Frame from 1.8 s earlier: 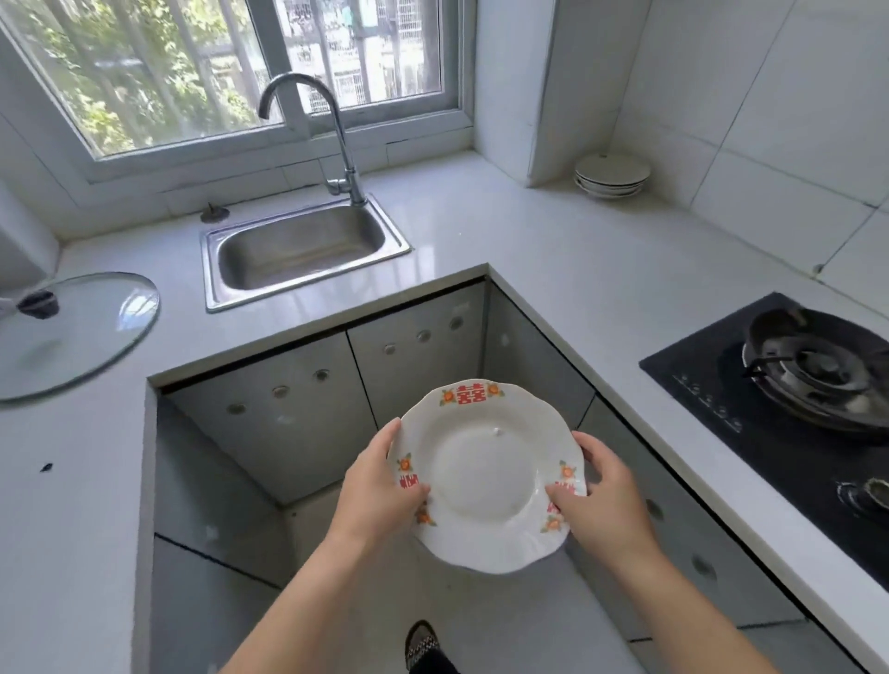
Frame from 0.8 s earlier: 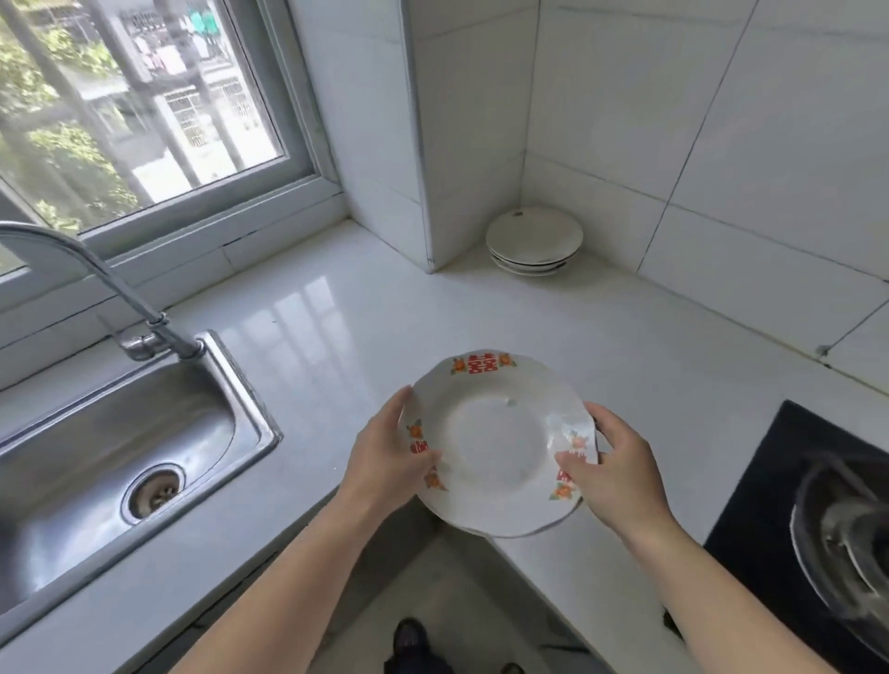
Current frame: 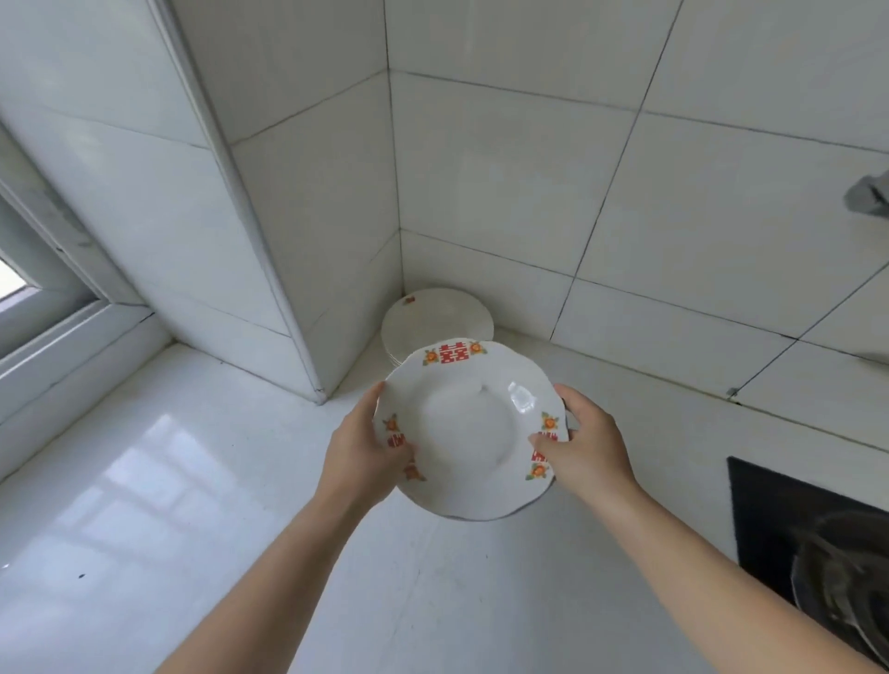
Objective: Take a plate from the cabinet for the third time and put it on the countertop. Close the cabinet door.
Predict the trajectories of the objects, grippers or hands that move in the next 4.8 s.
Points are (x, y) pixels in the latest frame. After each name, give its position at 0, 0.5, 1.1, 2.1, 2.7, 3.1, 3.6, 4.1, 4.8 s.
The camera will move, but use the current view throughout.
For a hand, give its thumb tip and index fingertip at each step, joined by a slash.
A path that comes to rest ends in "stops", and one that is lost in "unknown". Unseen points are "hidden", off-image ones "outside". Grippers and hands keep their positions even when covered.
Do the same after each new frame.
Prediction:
white plate with red and orange floral pattern: (469, 428) (443, 346) (445, 331) (442, 330) (438, 334) (437, 330) stops
left hand: (408, 447)/(402, 381) (395, 349)/(378, 302) (407, 322)/(403, 292) (405, 326)/(400, 294) (399, 331)/(395, 302) (410, 331)/(389, 305) (442, 324)/(424, 301) (577, 506)/(535, 454) outside
right hand: (539, 440)/(534, 395) (491, 349)/(492, 314) (483, 334)/(483, 312) (479, 331)/(478, 313) (474, 333)/(476, 310) (474, 327)/(479, 314) (504, 332)/(534, 305) (642, 515)/(657, 468) outside

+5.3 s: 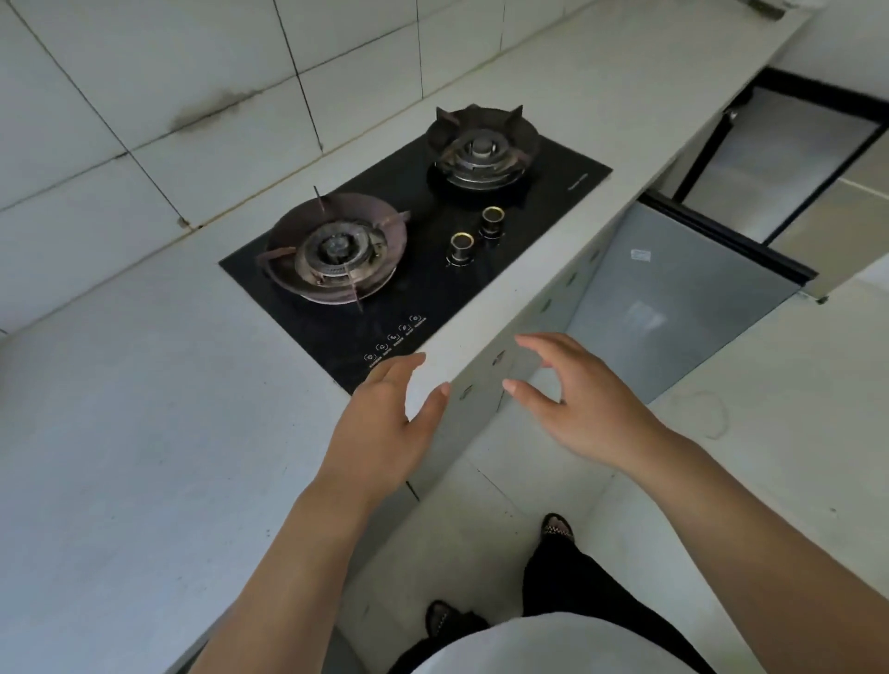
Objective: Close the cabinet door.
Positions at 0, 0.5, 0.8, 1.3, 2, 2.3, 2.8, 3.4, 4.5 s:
gray cabinet door with black frame: (667, 303) (667, 303) (667, 303) (667, 303) (667, 303) (657, 280) (665, 248) (663, 215) (669, 197)
left hand: (447, 379)/(428, 340) (643, 293)/(620, 265) (765, 249)/(743, 229) (785, 210)/(779, 199) (755, 238)/(755, 229) (759, 233)/(755, 227) (757, 191)/(754, 192) (727, 153)/(720, 148) (709, 192)/(698, 154)
right hand: (506, 374)/(512, 326) (704, 293)/(697, 262) (809, 251)/(799, 231) (825, 213)/(821, 203) (777, 245)/(770, 240) (783, 235)/(774, 234) (789, 187)/(778, 191) (746, 148)/(737, 150) (724, 167)/(716, 141)

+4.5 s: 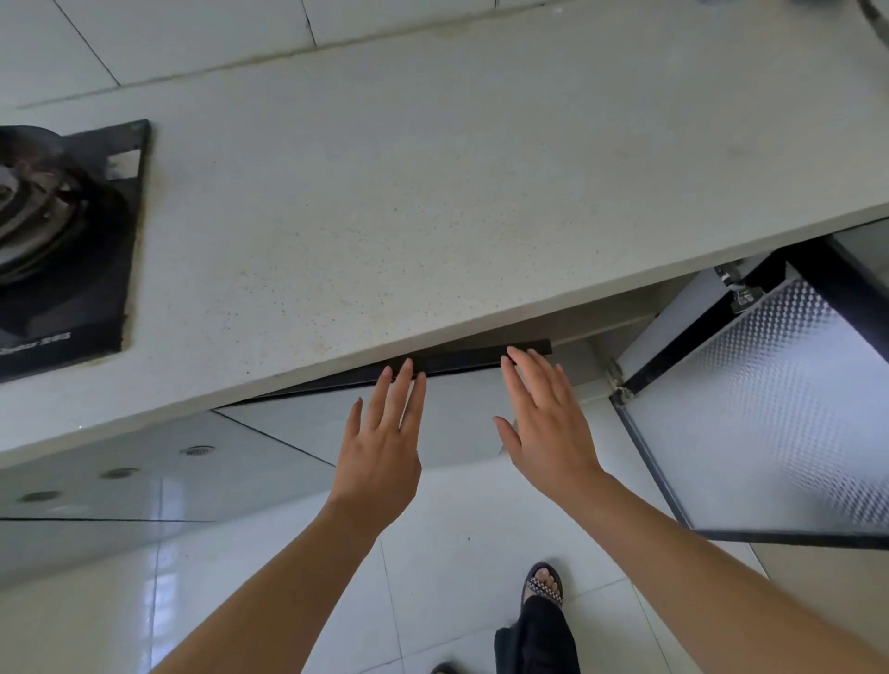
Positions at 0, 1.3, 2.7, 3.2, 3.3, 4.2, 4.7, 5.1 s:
gray cabinet door with black frame: (410, 413) (431, 398) stops
gray cabinet door with black frame: (771, 414) (771, 414) (726, 397) (670, 365) (669, 368) (676, 341) (674, 331) (669, 323)
left hand: (410, 465)/(418, 379) outside (882, 439)/(870, 397) (735, 403)/(722, 332) (733, 409)/(721, 337) (667, 394)/(665, 313) (625, 384)/(626, 305) (604, 376)/(610, 299)
right hand: (501, 425)/(510, 364) outside outside (809, 343)/(775, 299) (788, 334)/(754, 290) (735, 361)/(714, 291) (710, 380)/(690, 298) (686, 385)/(672, 305)

